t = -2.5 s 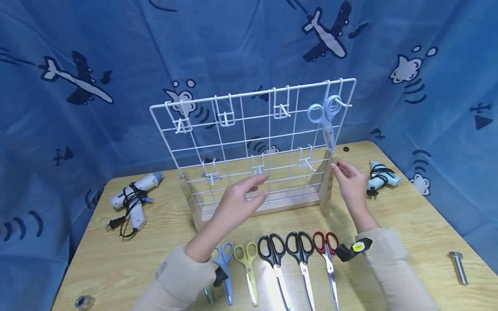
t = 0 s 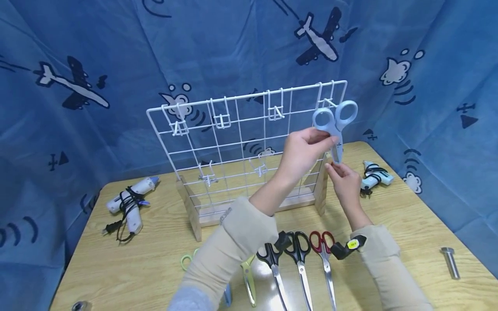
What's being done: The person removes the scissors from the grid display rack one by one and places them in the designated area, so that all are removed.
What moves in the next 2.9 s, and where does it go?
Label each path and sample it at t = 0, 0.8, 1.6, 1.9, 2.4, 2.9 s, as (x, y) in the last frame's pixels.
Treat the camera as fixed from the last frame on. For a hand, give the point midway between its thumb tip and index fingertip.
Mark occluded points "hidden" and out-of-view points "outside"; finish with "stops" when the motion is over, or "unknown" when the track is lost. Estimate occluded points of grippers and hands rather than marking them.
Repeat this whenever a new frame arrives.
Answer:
light blue scissors: (336, 129) (256, 170) (163, 239) (156, 264) (163, 285) (171, 282)
left hand: (331, 137) (257, 178) (167, 236) (160, 259) (164, 281) (172, 276)

